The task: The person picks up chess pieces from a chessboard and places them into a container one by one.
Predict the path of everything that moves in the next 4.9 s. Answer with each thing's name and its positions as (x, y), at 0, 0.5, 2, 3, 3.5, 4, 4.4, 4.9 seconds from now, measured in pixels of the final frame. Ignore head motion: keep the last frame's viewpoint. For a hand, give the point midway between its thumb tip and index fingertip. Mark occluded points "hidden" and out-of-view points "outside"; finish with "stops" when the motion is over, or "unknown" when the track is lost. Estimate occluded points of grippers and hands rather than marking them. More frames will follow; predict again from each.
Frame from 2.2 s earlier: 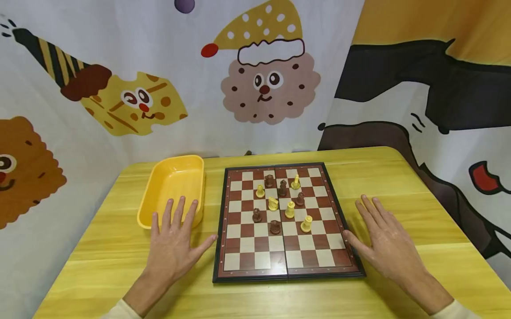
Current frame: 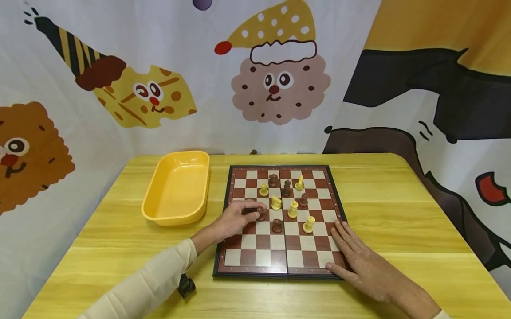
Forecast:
small brown chess pawn: (260, 214) (260, 213) (197, 193) (201, 187) stops
left hand: (265, 213) (263, 208) (198, 187) (228, 194) (262, 214) (279, 226) (284, 227) (284, 220)

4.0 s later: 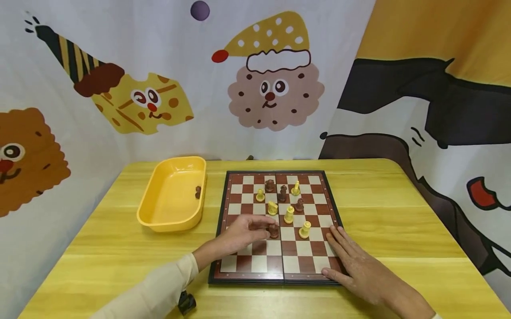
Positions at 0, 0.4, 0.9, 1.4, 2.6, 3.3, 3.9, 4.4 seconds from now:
brown chess knight: (274, 231) (274, 231) (273, 228) (264, 221) (215, 210) (194, 199) (167, 217) (167, 217)
left hand: (275, 230) (280, 231) (281, 224) (271, 220) (224, 205) (203, 194) (191, 190) (209, 192)

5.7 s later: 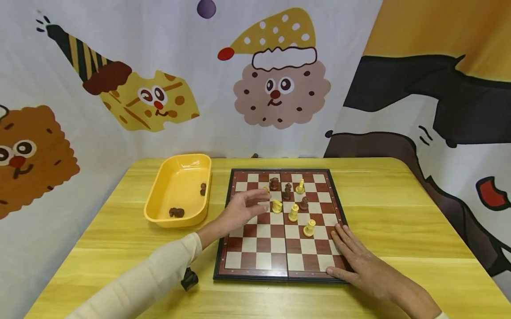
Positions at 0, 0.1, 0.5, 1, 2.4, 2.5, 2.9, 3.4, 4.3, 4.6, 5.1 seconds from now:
yellow chess knight: (277, 206) (277, 206) (277, 206) (277, 205) (266, 193) (261, 192) (233, 187) (211, 180) (199, 196) stops
left hand: (270, 199) (271, 200) (278, 201) (282, 204) (271, 190) (265, 189) (237, 183) (214, 177) (208, 177) (219, 177) (237, 181)

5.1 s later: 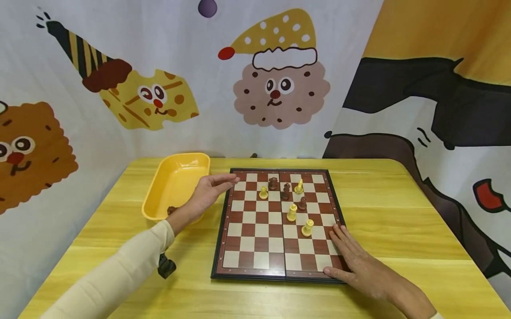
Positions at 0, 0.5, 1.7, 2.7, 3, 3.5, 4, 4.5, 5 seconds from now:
small yellow chess pawn: (263, 193) (263, 193) (263, 192) (246, 180) (233, 179) (206, 170) (196, 170) stops
left hand: (236, 180) (254, 188) (269, 189) (250, 178) (236, 175) (209, 167) (198, 166) (218, 164) (241, 167)

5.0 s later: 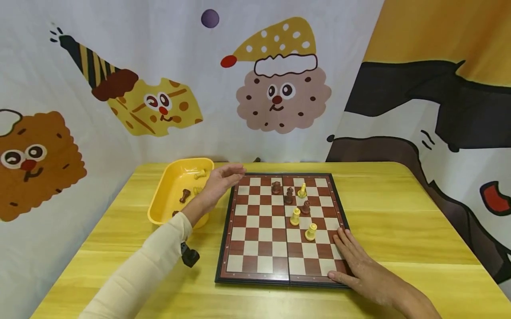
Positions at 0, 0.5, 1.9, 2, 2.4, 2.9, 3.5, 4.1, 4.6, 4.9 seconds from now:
brown chess knight: (276, 188) (276, 188) (266, 180) (259, 174) (234, 164) (205, 166) (202, 180) stops
left hand: (244, 171) (270, 179) (270, 173) (263, 169) (236, 160) (206, 161) (203, 157) (221, 164) (233, 171) (242, 172)

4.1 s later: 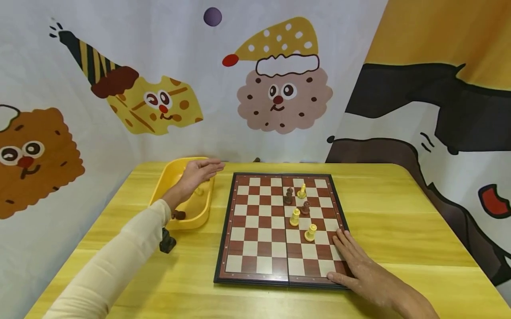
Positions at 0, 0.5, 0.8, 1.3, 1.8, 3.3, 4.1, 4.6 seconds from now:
tall brown chess queen: (288, 197) (288, 197) (288, 197) (288, 197) (288, 197) (288, 195) (266, 189) (241, 178)
left hand: (221, 164) (233, 170) (242, 171) (260, 174) (278, 182) (292, 189) (270, 185) (244, 173)

